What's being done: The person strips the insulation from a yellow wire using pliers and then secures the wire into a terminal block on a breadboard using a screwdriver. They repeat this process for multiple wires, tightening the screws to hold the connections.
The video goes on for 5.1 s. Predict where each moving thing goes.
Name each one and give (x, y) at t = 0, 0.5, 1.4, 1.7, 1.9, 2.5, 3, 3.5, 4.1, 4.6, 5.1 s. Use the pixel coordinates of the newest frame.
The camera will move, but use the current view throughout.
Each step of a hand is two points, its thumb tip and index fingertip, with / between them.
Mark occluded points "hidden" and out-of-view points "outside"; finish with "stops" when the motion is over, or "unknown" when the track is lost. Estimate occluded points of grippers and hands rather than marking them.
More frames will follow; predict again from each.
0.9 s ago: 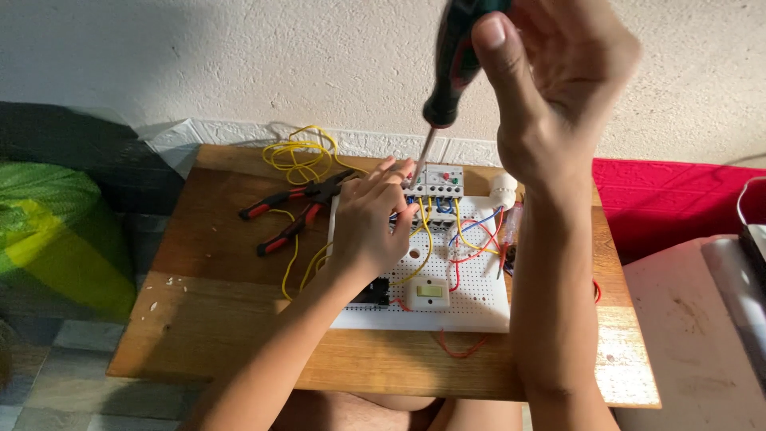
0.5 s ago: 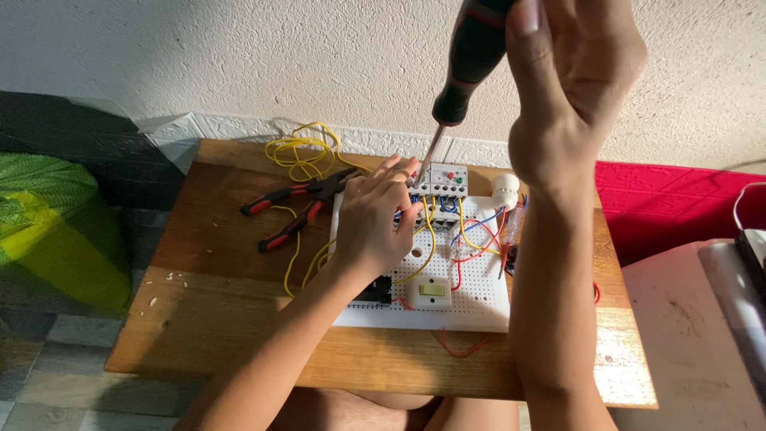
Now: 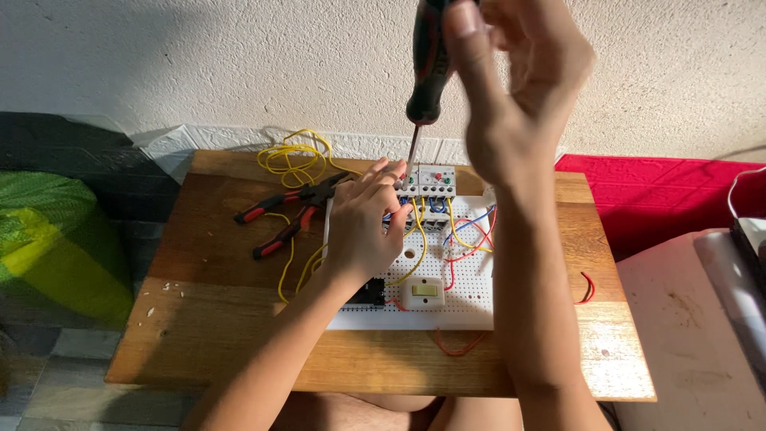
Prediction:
green and black screwdriver: (427, 91) (439, 91) (431, 93) (437, 91) (430, 89) (433, 93) (432, 92) (438, 59) (444, 58) (437, 95) (443, 49)
right hand: (457, 9)/(459, 6) (416, 16)/outside (451, 46)/outside (425, 25)/(488, 37) (431, 29)/outside (420, 39)/(474, 17) (430, 44)/outside (412, 48)/outside (404, 46)/outside (427, 58)/outside (409, 41)/(433, 12)

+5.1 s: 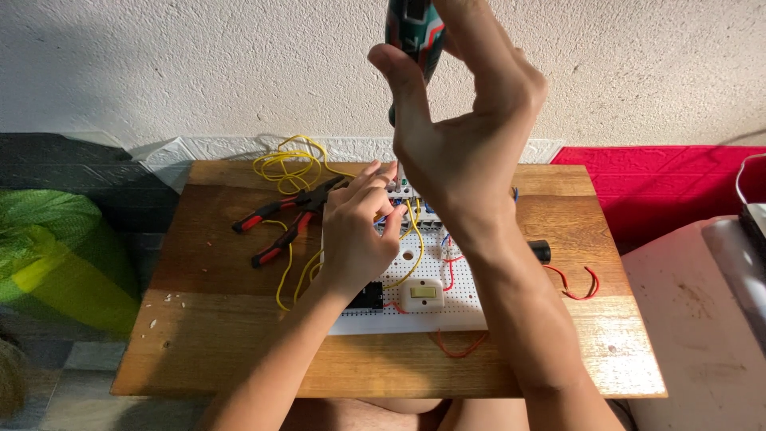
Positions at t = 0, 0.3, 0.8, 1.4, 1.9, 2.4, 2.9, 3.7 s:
green and black screwdriver: (415, 48) (403, 96) (406, 48) (395, 98) (408, 46) (410, 75) (628, 105) (599, 133)
left hand: (398, 210)/(384, 224) (399, 208)/(386, 222) (398, 210)/(382, 224) (400, 209)/(387, 223) (397, 210)/(383, 226) (397, 223)/(390, 192) (384, 230)/(378, 218) (360, 213)/(363, 219)
right hand: (381, 42)/(401, 10) (397, 71)/outside (380, 48)/outside (381, 53)/(390, 11) (382, 37)/(398, 3) (411, 44)/outside outside/(702, 5) (673, 45)/outside

